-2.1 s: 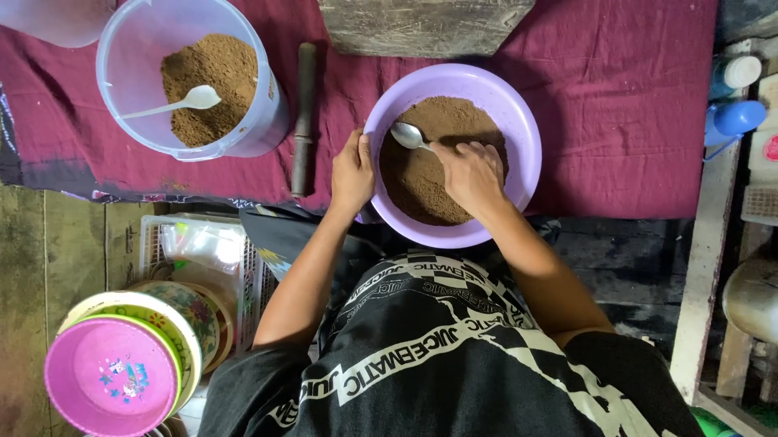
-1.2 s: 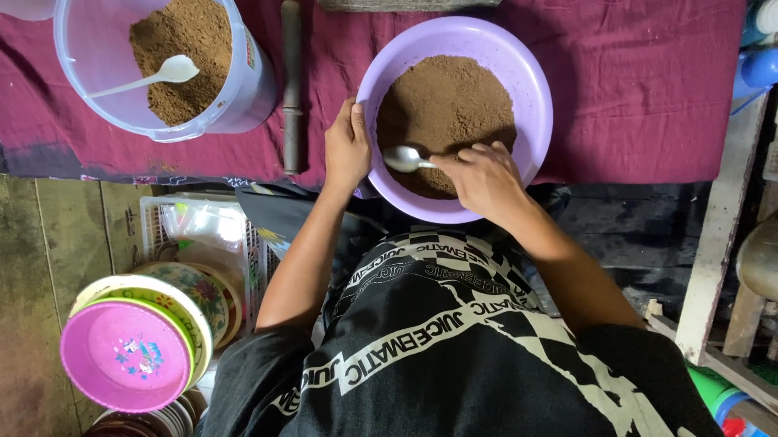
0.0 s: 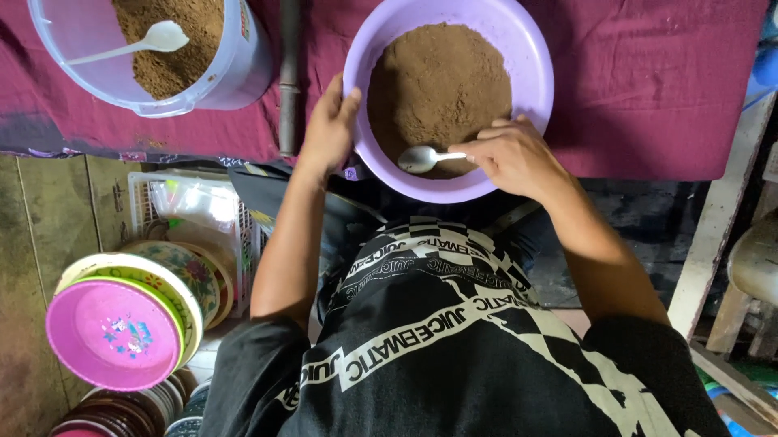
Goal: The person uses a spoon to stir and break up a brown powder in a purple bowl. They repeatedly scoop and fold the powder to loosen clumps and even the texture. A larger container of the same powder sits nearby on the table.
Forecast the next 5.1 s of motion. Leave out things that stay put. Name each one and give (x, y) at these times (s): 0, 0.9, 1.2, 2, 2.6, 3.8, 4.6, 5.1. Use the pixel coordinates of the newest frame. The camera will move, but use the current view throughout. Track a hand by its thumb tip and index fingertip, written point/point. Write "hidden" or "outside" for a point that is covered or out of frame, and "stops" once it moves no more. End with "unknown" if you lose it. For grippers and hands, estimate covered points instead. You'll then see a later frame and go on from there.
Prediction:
metal spoon: (435, 157) (413, 145) (412, 147) (443, 165) (434, 155) (449, 128) (424, 115) (421, 118)
left hand: (358, 89)/(364, 72) (349, 98)/(342, 68) (344, 90)/(339, 58) (349, 118)/(333, 82) (344, 89)/(345, 55) (347, 89)/(360, 73) (339, 85)/(345, 69) (345, 101)/(341, 84)
right hand: (476, 153)/(452, 147) (445, 149)/(429, 141) (448, 152)/(429, 143) (482, 164)/(456, 155) (477, 144)/(450, 147) (484, 132)/(465, 125) (459, 110)/(435, 108) (459, 113)/(437, 112)

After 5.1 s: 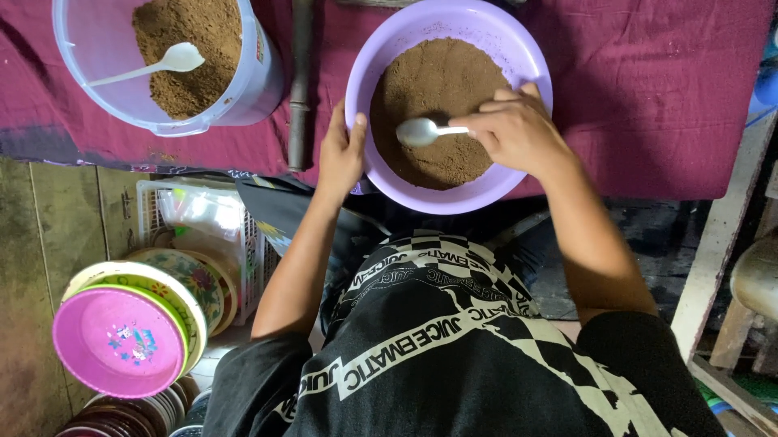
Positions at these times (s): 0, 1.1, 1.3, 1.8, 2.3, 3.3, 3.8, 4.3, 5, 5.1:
purple plastic bowl: (449, 107) (448, 131) (449, 134) (450, 132) (450, 131) (447, 137) stops
metal spoon: (435, 131) (452, 150) (447, 157) (437, 146) (444, 139) (419, 109) (438, 92) (507, 106) (522, 100) (509, 79)
left hand: (362, 115)/(357, 98) (345, 120)/(341, 94) (346, 118)/(353, 95) (347, 112)/(353, 89) (344, 112)/(346, 91) (341, 120)/(344, 95) (342, 121)/(344, 96) (344, 115)/(343, 91) (346, 112)/(347, 94) (346, 112)/(354, 105)
right hand: (472, 127)/(451, 126) (475, 144)/(472, 147) (471, 154)/(467, 151) (467, 153)/(458, 145) (475, 148)/(456, 144) (454, 118)/(434, 109) (483, 116)/(452, 96) (538, 133)/(519, 106) (545, 142)/(547, 126) (538, 110)/(540, 89)

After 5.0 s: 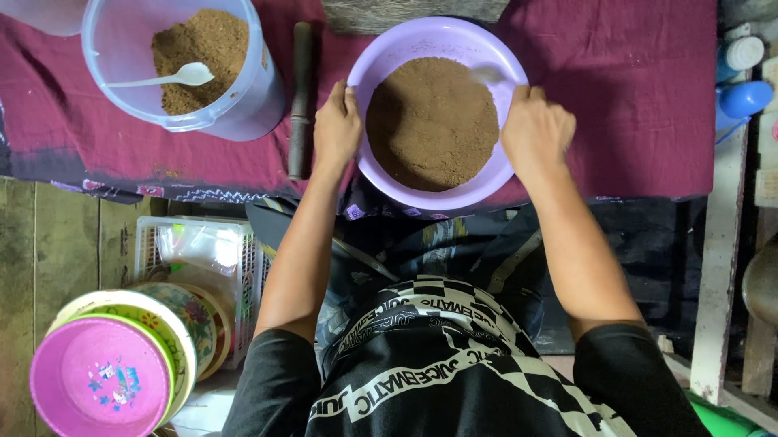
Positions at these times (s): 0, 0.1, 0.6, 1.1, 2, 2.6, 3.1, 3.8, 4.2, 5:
purple plastic bowl: (438, 113) (439, 113) (440, 115) (441, 116) (453, 123) (434, 121) (446, 119) (445, 126) (447, 122) (437, 110)
metal spoon: (500, 79) (487, 65) (457, 108) (457, 123) (487, 107) (488, 102) (514, 127) (462, 108) (471, 104) (431, 121)
left hand: (349, 90)/(349, 81) (349, 89)/(355, 89) (352, 94)/(354, 89) (353, 94)/(354, 86) (374, 100)/(371, 67) (375, 55)/(379, 43) (382, 58)/(385, 57) (380, 97)/(373, 100) (370, 137)/(374, 139) (362, 126)/(364, 130)
right hand: (524, 112)/(524, 101) (515, 89)/(514, 73) (512, 123)/(477, 103) (501, 142)/(479, 118) (539, 91)/(522, 98) (514, 115)/(502, 104) (525, 138)/(529, 140) (478, 120)/(473, 120) (492, 123)/(481, 116) (458, 124)/(439, 125)

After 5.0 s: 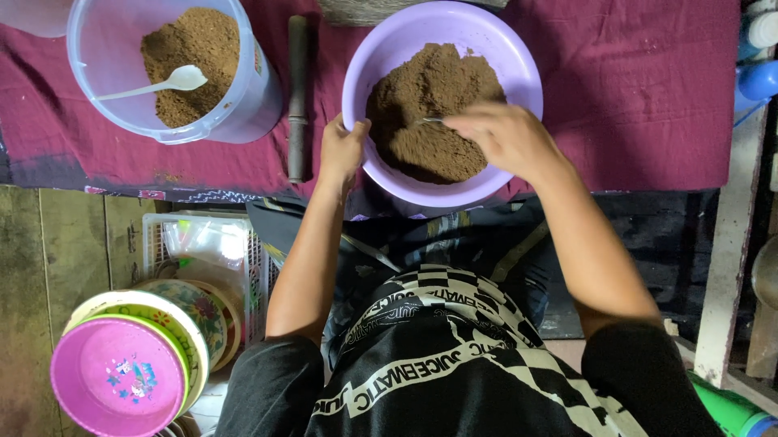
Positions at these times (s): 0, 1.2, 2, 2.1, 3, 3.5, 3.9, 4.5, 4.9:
metal spoon: (436, 120) (483, 84) (454, 157) (453, 141) (470, 63) (487, 109) (439, 45) (457, 161) (526, 81)
left hand: (364, 123)/(365, 127) (367, 124)/(364, 136) (371, 118)/(371, 128) (372, 120)/(371, 130) (369, 121)/(369, 129) (371, 108)/(373, 122) (364, 100)/(370, 118) (365, 102)/(370, 117) (374, 119)/(366, 127)
right hand: (465, 124)/(445, 124) (508, 87)/(502, 86) (471, 129)/(472, 142) (475, 114)/(471, 128) (492, 74)/(477, 64) (497, 134)/(489, 129) (473, 39)/(452, 36) (483, 171)/(466, 168) (537, 103)/(530, 94)

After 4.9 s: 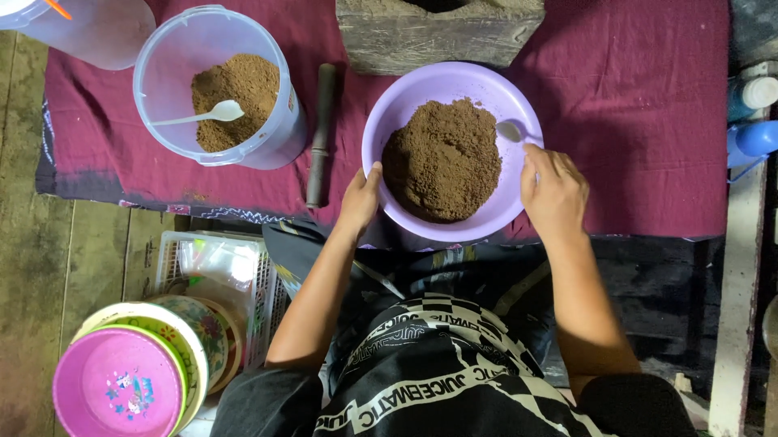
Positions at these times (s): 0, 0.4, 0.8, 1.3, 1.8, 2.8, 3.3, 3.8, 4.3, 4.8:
metal spoon: (520, 137) (490, 171) (473, 174) (426, 190) (483, 175) (506, 136) (496, 109) (481, 178) (491, 135) (459, 109)
left hand: (383, 163)/(376, 169) (378, 128)/(380, 117) (375, 130)/(380, 121) (377, 130)/(382, 123) (377, 131)/(381, 123) (379, 132)/(383, 124) stops
right hand: (531, 156)/(524, 149) (502, 188)/(496, 184) (480, 158)/(475, 170) (436, 186)/(431, 185) (510, 183)/(501, 182) (518, 159)/(510, 152) (511, 125)/(502, 118) (510, 193)/(494, 193) (512, 156)/(499, 148) (478, 122)/(464, 125)

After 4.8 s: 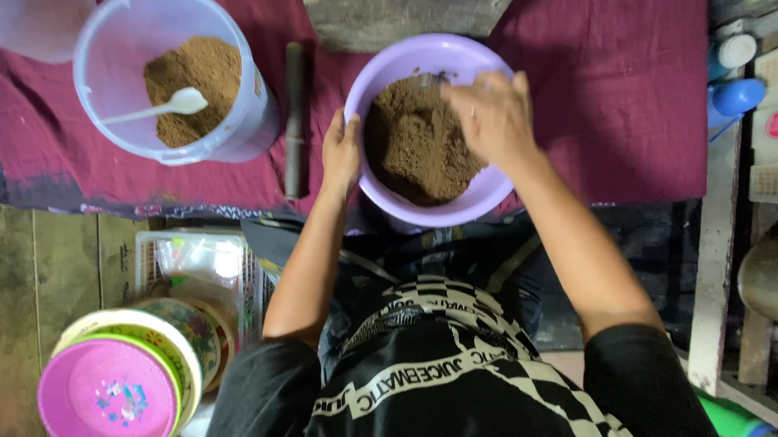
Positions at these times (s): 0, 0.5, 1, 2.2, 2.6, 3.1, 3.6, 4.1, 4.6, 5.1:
metal spoon: (439, 83) (465, 147) (487, 106) (439, 145) (468, 75) (471, 153) (454, 137) (467, 164) (482, 167) (453, 153)
left hand: (354, 116)/(360, 110) (357, 114)/(360, 104) (361, 114)/(355, 105) (357, 114)/(352, 104) (355, 111)/(342, 97) (360, 114)/(345, 105) (360, 112)/(346, 102) (362, 113)/(348, 103) (366, 141)/(349, 129) (364, 140)/(354, 131)
right hand: (460, 95)/(445, 100) (492, 155)/(480, 157) (501, 121)/(492, 116) (457, 158)/(444, 157) (490, 80)/(477, 71) (494, 174)/(481, 169) (467, 154)/(455, 151) (483, 190)/(475, 188) (486, 175)/(488, 174) (468, 135)/(465, 151)

